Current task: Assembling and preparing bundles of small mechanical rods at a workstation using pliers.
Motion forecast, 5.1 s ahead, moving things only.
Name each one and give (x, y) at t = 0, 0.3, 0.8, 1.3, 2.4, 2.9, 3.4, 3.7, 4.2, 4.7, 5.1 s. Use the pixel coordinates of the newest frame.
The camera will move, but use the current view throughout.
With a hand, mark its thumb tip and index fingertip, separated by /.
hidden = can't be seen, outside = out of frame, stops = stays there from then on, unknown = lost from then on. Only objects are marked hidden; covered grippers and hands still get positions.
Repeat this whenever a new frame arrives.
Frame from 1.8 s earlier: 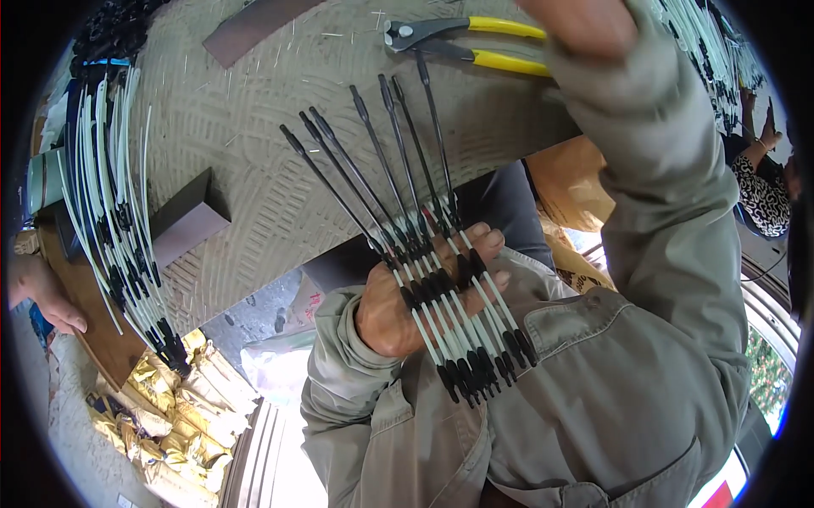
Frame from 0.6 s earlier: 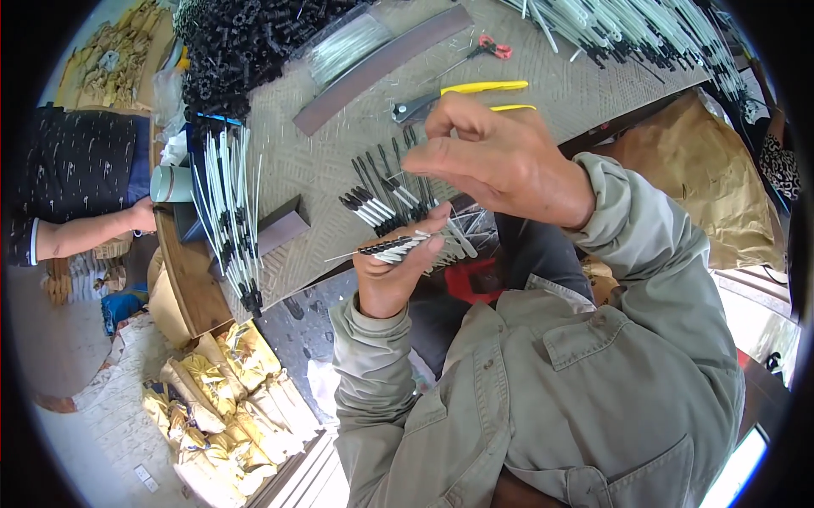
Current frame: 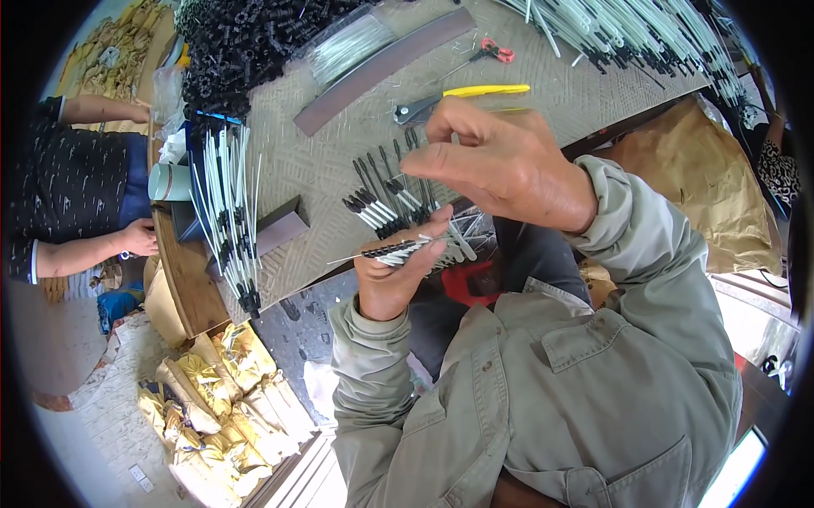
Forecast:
bundle of black and white umbrella ribs: (402, 224) (401, 220) (404, 221) (403, 220) (402, 225) (405, 225) (410, 230) (404, 225) (396, 232) (387, 241) (387, 243)
thin metal wire: hidden hidden (382, 189) (373, 191) (371, 205) (373, 202) (368, 215) hidden hidden hidden hidden
left hand: (440, 249)/(439, 221) (440, 249)/(442, 223) (444, 248)/(448, 225) (445, 249)/(450, 225) (443, 254)/(450, 231) (442, 254)/(450, 232) (445, 258)/(453, 239) (441, 253)/(447, 232) (438, 256)/(441, 240) stops
right hand: (456, 165)/(421, 161) (443, 165)/(423, 162) (420, 181)/(412, 175) (404, 190)/(387, 181) (390, 199)/(369, 195) (390, 205)/(367, 197) (389, 220)/(381, 206) (384, 197)/(371, 189) (379, 213)/(362, 206) (376, 209)/(366, 202) (370, 215)/(368, 204)

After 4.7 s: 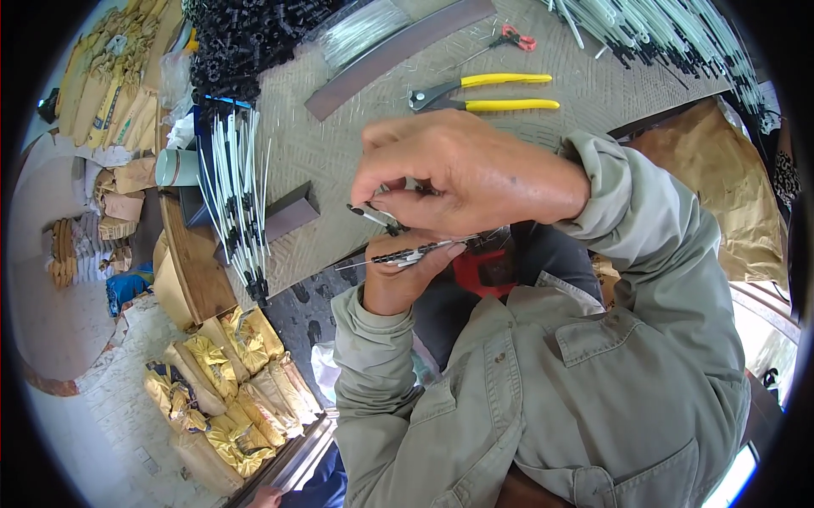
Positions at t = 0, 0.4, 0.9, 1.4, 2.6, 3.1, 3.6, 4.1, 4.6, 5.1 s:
bundle of black and white umbrella ribs: (401, 231) (400, 234) (431, 216) (419, 223) (421, 221) (427, 238) (429, 236) (433, 244) (438, 240) (465, 251)
thin metal wire: hidden hidden (412, 197) (426, 223) (426, 219) (434, 243) (429, 242) (411, 271) hidden hidden
left hand: (456, 253)/(454, 235) (458, 252)/(456, 233) (464, 249)/(472, 228) (457, 264)/(466, 247) (456, 263)/(461, 241) (459, 280)/(471, 255) (443, 312)/(440, 256) (407, 236)/(429, 189) (411, 248)/(440, 191) (450, 252)/(456, 186)
right hand: (390, 200)/(380, 193) (383, 206)/(382, 196) (455, 163)/(429, 140) (445, 219)/(396, 204) (459, 217)/(406, 178) (435, 226)/(388, 198) (417, 212)/(377, 173) (393, 178)/(366, 148) (364, 21)/(368, 14) (396, 18)/(380, 12)

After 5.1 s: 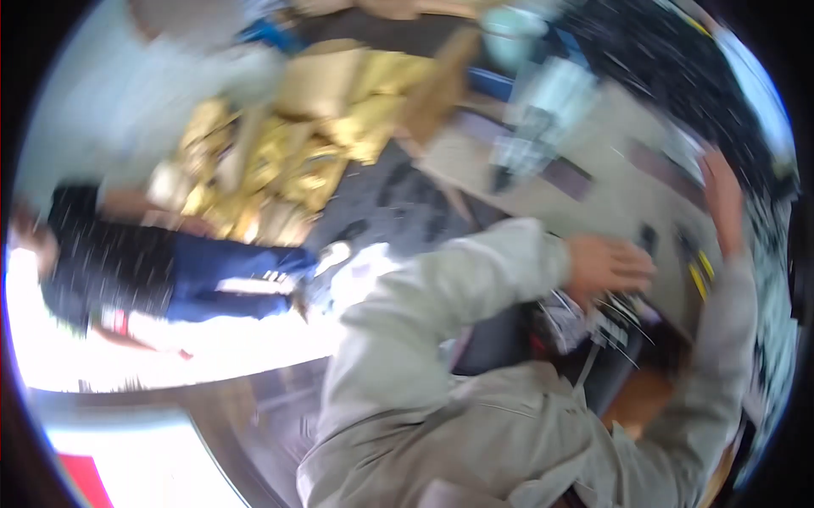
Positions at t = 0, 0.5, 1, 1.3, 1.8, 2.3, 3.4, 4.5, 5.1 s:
bundle of black and white umbrella ribs: (598, 317) (594, 292) (605, 291) (607, 292) (607, 293) (607, 294) (630, 264) (630, 296) (628, 279)
left hand: (583, 307)/(643, 280) (565, 289)/(630, 265) (599, 272)/(634, 269) (600, 271)/(636, 268) (598, 277)/(636, 268) (584, 305)/(637, 269) (603, 297)/(631, 269) (616, 308)/(626, 270) (611, 300)/(633, 265)
right hand: (697, 162)/(693, 147) (674, 251)/(671, 239) (663, 245)/(659, 234) (661, 241)/(657, 228) (661, 234)/(664, 227) (656, 245)/(662, 233) (617, 314)/(627, 302) (664, 299)/(668, 293) (608, 317)/(664, 263)

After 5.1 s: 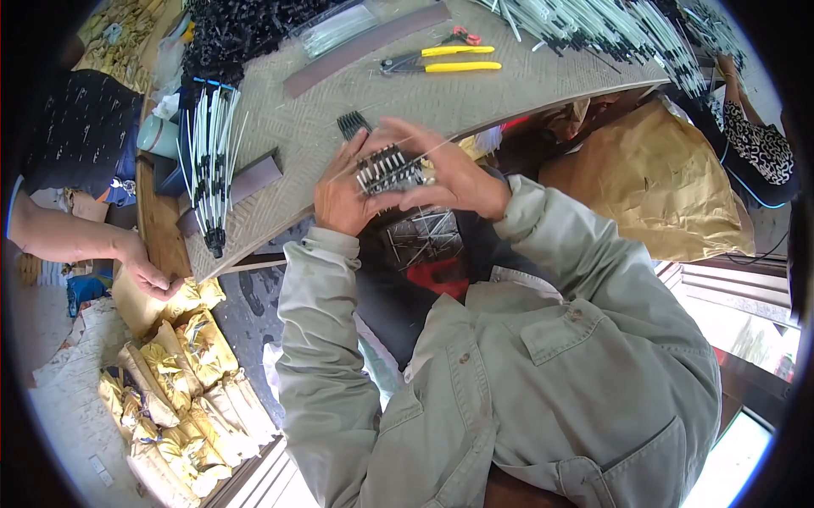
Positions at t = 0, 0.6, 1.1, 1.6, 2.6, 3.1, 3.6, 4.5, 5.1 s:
bundle of black and white umbrella ribs: (385, 168) (383, 170) (486, 213) (494, 214) (478, 209) (497, 230) (490, 239) (492, 225) (481, 224)
left hand: (402, 195)/(385, 153) (404, 196)/(405, 161) (506, 246)/(500, 221) (318, 126)/(319, 116) (229, 40)/(219, 38) unknown
right hand: (399, 213)/(389, 121) (374, 208)/(350, 186) (480, 197)/(464, 197) (479, 199)/(463, 201) (466, 199)/(455, 202) (481, 212)/(467, 215) (476, 220)/(463, 222) (474, 206)/(463, 209) (463, 207)/(451, 210)

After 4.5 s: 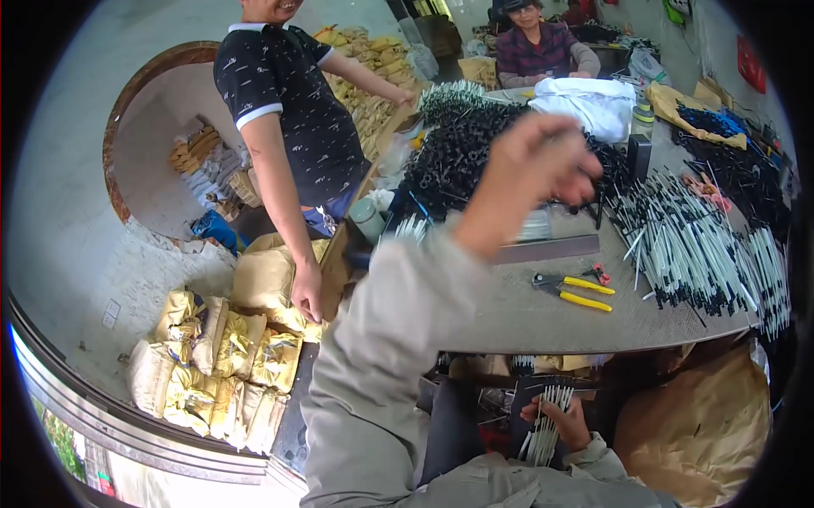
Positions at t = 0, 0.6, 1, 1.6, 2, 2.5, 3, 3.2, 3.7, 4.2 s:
bundle of black and white umbrella ribs: (547, 422) (540, 417) (542, 417) (542, 422) (542, 423) (546, 421) (540, 423) (544, 423) (545, 416) (532, 409)
black plastic umbrella runner: (579, 171) (468, 230) (465, 296) (462, 331) (458, 335) (478, 374) (493, 404) (504, 401) (513, 384) (486, 380)
left hand: (571, 142)/(570, 127) (386, 241)/(460, 188) (336, 195)/(342, 191) (469, 344)/(477, 329) (459, 343)/(468, 330) (381, 248)/(387, 241) (493, 403)/(487, 398) (501, 410)/(501, 397) (507, 389)/(515, 374) (477, 377)/(488, 367)
right hand: (543, 403)/(535, 402) (535, 400)/(527, 399) (538, 400)/(529, 399) (539, 405)/(531, 402) (539, 405)/(530, 404) (542, 405)/(533, 403) (537, 408)/(528, 405) (539, 408)/(531, 405) (534, 416)/(525, 410) (522, 418)/(515, 411)

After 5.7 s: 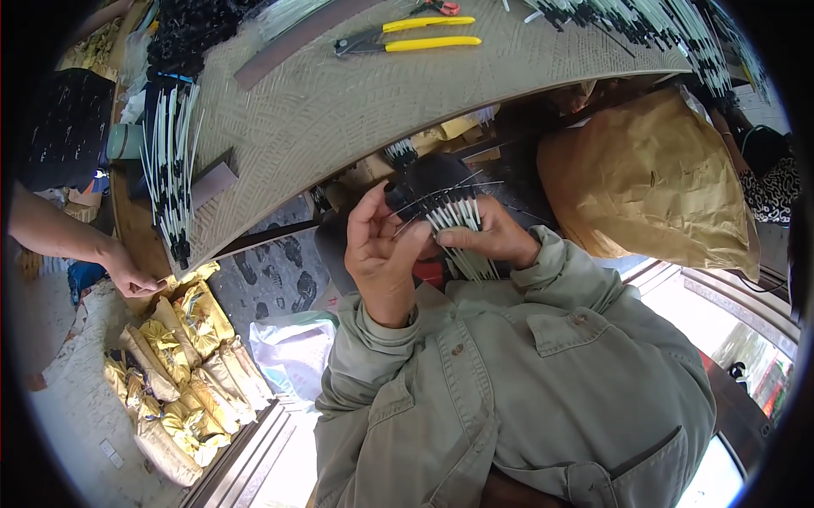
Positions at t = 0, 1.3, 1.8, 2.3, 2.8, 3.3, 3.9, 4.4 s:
bundle of black and white umbrella ribs: (455, 226) (457, 234) (455, 246) (456, 247) (461, 246) (460, 244) (466, 260) (469, 265)
thin metal wire: (439, 193) (438, 207) (437, 213) (434, 211) (434, 213) (430, 218) (450, 239) (440, 241)
black plastic umbrella runner: (399, 201) (404, 206) (396, 213) (394, 210) (399, 216) (400, 224) (416, 256) (407, 269)
left hand: (413, 222)/(382, 185) (415, 225)/(395, 194) (394, 231)/(384, 200) (399, 227)/(388, 193) (406, 235)/(391, 205) (402, 243)/(399, 209) (416, 283)/(417, 235) (410, 289)/(408, 249)
right hand: (443, 238)/(424, 224) (443, 249)/(430, 237) (466, 204)/(450, 177) (466, 187)/(458, 188) (437, 246)/(429, 206) (440, 247)/(434, 227) (453, 275)/(440, 245) (449, 279)/(450, 266)

